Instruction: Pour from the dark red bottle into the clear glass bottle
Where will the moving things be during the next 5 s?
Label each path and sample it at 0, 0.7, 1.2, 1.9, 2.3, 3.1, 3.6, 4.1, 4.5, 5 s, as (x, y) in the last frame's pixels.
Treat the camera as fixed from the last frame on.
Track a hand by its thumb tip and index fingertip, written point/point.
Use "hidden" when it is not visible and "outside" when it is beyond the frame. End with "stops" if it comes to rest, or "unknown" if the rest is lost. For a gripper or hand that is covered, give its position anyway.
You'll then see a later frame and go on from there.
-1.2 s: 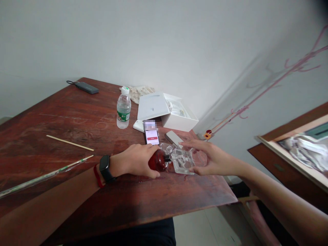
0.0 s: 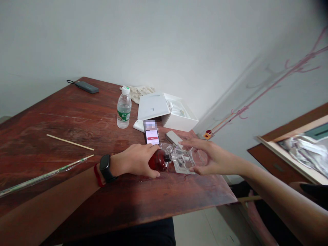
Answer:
right hand: (191, 172)/(178, 144) (191, 172)/(176, 144) (191, 171)/(176, 143) (192, 168)/(176, 144) (192, 168)/(176, 144) (192, 168)/(175, 144) (191, 168)/(174, 143) (191, 167)/(173, 145) (192, 167)/(173, 145) (192, 167)/(170, 144)

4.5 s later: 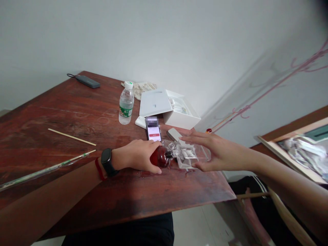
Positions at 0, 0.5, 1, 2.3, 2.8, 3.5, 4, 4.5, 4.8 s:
clear square glass bottle: (193, 155) (192, 155) (192, 154) (190, 154) (190, 153) (189, 151) (187, 151) (184, 151) (183, 150)
left hand: (161, 173)/(160, 153) (161, 174)/(160, 153) (161, 174)/(160, 151) (158, 175)/(157, 154) (159, 175)/(156, 155) (160, 174)/(157, 151) (158, 174)/(156, 150) (157, 175)/(155, 147) (156, 175)/(156, 145)
right hand: (195, 164)/(176, 142) (195, 164)/(173, 141) (194, 164)/(174, 140) (192, 165)/(171, 140) (192, 164)/(169, 139) (191, 159)/(171, 137) (190, 159)/(168, 136) (186, 159)/(163, 133) (187, 158)/(162, 134)

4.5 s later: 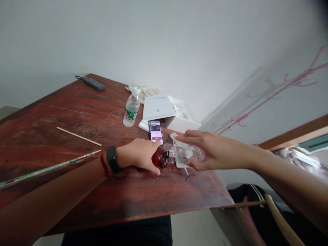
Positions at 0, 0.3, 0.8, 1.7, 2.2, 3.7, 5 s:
clear square glass bottle: (188, 154) (187, 153) (186, 154) (185, 153) (183, 153) (180, 151) (178, 151)
right hand: (189, 162)/(168, 136) (190, 161)/(168, 137) (189, 161)/(167, 139) (189, 162)/(168, 140) (186, 162)/(165, 138) (185, 159)/(158, 135) (185, 158)/(162, 145)

